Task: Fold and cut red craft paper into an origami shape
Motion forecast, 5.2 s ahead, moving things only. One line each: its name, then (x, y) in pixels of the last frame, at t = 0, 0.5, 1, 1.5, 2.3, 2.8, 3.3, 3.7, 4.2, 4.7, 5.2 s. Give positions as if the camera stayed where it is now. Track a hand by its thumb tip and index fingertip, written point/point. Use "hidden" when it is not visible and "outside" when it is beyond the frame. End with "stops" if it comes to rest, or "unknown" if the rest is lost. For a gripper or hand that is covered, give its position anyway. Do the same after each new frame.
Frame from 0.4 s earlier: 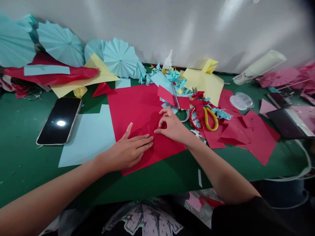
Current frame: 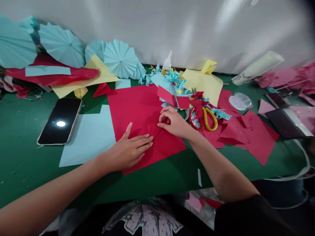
left hand: (147, 152)/(154, 145) (146, 152)/(153, 145) (145, 153)/(153, 146) (145, 152)/(150, 150) (142, 152)/(152, 149) (144, 152)/(151, 144) (144, 149)/(149, 140) (142, 148)/(145, 145) (142, 149)/(149, 141) (141, 146)/(145, 143) (141, 145)/(148, 141)
right hand: (158, 125)/(161, 123) (150, 127)/(160, 121) (151, 131)/(156, 121) (157, 128)/(159, 121) (155, 132)/(151, 136) (155, 132)/(152, 138) (150, 134)/(148, 137) (154, 134)/(149, 138) (153, 137)/(150, 140) (155, 137)/(153, 140) (154, 140)/(151, 140)

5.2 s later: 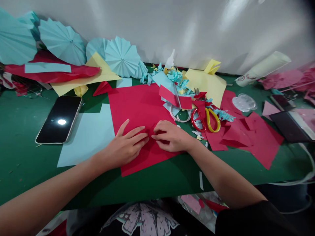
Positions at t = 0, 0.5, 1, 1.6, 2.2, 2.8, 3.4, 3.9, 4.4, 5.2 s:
right hand: (155, 141)/(152, 141) (156, 139)/(152, 138) (164, 134)/(162, 134) (159, 136)/(154, 134) (157, 132)/(157, 126) (153, 125)/(154, 129) (153, 127)/(157, 127) (159, 125)/(160, 128) (154, 127)/(158, 129) (155, 127)/(159, 128)

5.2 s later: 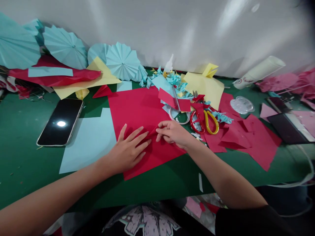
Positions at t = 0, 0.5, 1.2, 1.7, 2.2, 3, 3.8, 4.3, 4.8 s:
left hand: (146, 151)/(150, 143) (143, 149)/(152, 136) (143, 149)/(152, 136) (144, 149)/(151, 139) (142, 149)/(146, 146) (146, 156)/(154, 146) (146, 153)/(156, 137) (148, 151)/(154, 141) (147, 156)/(152, 152)
right hand: (155, 130)/(158, 130) (157, 132)/(159, 135) (155, 134)/(159, 138) (154, 128)/(157, 134) (156, 131)/(159, 136) (155, 132)/(157, 133) stops

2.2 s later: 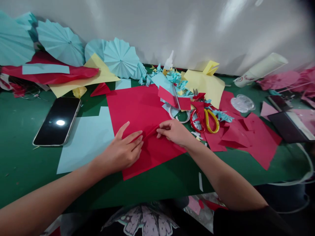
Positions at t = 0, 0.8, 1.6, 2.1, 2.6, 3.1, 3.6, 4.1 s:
left hand: (141, 149)/(145, 146) (145, 155)/(154, 145) (145, 152)/(156, 137) (148, 151)/(153, 140) (147, 155)/(152, 151) (146, 152)/(153, 147) (146, 156)/(153, 153) (144, 152)/(151, 148)

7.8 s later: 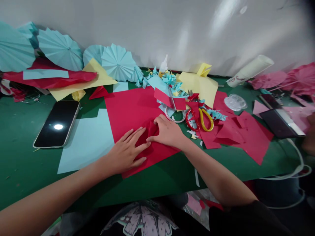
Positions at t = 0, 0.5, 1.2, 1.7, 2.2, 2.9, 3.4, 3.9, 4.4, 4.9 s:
right hand: (147, 139)/(155, 127) (152, 129)/(157, 126) (147, 127)/(156, 125) (146, 120)/(156, 122) (148, 133)/(156, 124) (153, 124)/(157, 122) (153, 132)/(149, 131) (154, 130)/(150, 132) (153, 130)/(154, 131) (152, 129)/(154, 129)

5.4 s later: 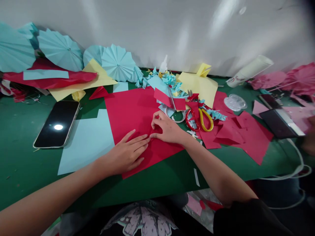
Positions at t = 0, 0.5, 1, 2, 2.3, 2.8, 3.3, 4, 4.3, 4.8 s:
left hand: (145, 157)/(150, 146) (145, 156)/(149, 148) (145, 155)/(149, 148) (144, 156)/(151, 146) (144, 154)/(149, 142) (142, 152)/(148, 142) (140, 149)/(146, 138) (139, 148)/(147, 137) (138, 146)/(146, 136) (137, 144)/(142, 138)
right hand: (150, 134)/(155, 130) (151, 126)/(157, 124) (152, 134)/(155, 126) (158, 135)/(155, 129) (156, 135)/(152, 129) (156, 137)/(152, 129) (155, 131)/(152, 129) (151, 127)/(155, 127) (153, 127)/(154, 123) (152, 135)/(151, 129)

